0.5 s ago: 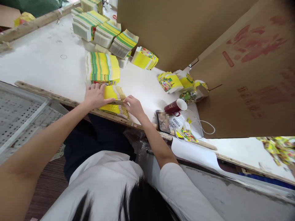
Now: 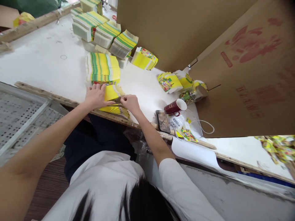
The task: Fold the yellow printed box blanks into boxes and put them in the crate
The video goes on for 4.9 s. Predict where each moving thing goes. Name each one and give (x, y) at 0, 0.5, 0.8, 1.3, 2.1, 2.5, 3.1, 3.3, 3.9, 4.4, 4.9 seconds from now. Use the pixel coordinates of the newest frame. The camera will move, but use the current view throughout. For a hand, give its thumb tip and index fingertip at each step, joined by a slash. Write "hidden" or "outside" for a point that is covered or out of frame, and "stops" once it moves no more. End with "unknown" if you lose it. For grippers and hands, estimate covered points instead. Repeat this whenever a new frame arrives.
left hand: (114, 100)/(104, 86) (115, 99)/(104, 85) (114, 97)/(105, 86) (114, 97)/(105, 86) (114, 97)/(105, 86) (115, 98)/(106, 86) (111, 95)/(104, 86) stops
right hand: (122, 98)/(122, 104) (113, 101)/(115, 106) (125, 101)/(120, 99) (125, 112)/(121, 111) (124, 101)/(122, 103) (117, 98)/(118, 105) (124, 102)/(118, 101) (124, 112)/(119, 111) (121, 100)/(120, 102) (120, 96)/(120, 96) (118, 96)/(117, 100)

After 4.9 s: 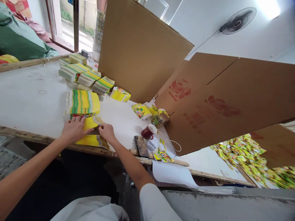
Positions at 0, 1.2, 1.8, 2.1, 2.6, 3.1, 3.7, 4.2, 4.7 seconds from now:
right hand: (99, 127)/(98, 130) (104, 139)/(107, 142) (102, 140)/(105, 145) (99, 140)/(95, 141) (106, 129)/(103, 125) (105, 130)/(102, 132) (103, 129)/(101, 131) (103, 129)/(101, 132) (99, 126)/(98, 130)

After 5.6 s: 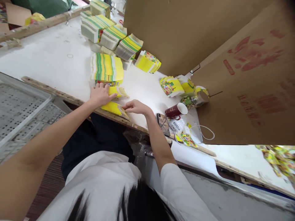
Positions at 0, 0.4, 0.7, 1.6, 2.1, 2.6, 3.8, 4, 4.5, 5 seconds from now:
right hand: (126, 111)/(123, 111) (127, 98)/(124, 100) (126, 99)/(124, 99) (123, 95)/(122, 98) (119, 97)/(118, 99) (127, 107)/(122, 108) (124, 95)/(123, 96) (124, 97)/(123, 98) (122, 93)/(121, 96) (112, 97)/(112, 100)

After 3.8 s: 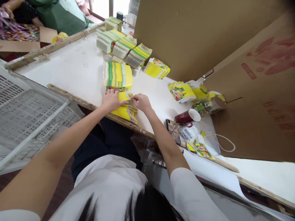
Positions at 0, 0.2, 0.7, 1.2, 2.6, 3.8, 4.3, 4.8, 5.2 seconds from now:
left hand: (127, 99)/(117, 93) (126, 99)/(117, 93) (124, 99)/(117, 93) (124, 98)/(117, 94) (125, 95)/(117, 91) (124, 96)/(118, 92) (124, 94)/(118, 91) stops
right hand: (133, 100)/(131, 100) (133, 101)/(132, 103) (131, 98)/(130, 101) (121, 101)/(121, 104) (134, 101)/(131, 98) (127, 97)/(126, 102) (128, 99)/(129, 101) (134, 103)/(129, 101) (134, 98)/(132, 98)

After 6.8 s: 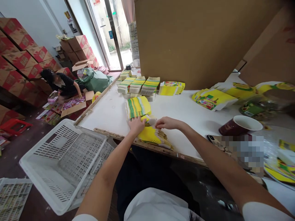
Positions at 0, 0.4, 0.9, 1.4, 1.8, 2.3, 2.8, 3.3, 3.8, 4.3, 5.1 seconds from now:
right hand: (158, 126)/(154, 127) (155, 120)/(153, 120) (155, 121)/(154, 121) (149, 121)/(151, 120) (145, 122)/(148, 124) (147, 123)/(150, 123) (159, 129)/(153, 128) (156, 119)/(153, 119) (156, 120)/(154, 122) (150, 119)/(152, 118) (145, 120)/(147, 120)

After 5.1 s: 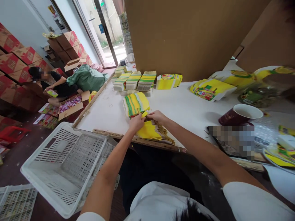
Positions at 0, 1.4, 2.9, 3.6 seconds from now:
right hand: (144, 117)/(146, 117) (155, 114)/(153, 116) (144, 112)/(144, 112) (154, 119)/(153, 121)

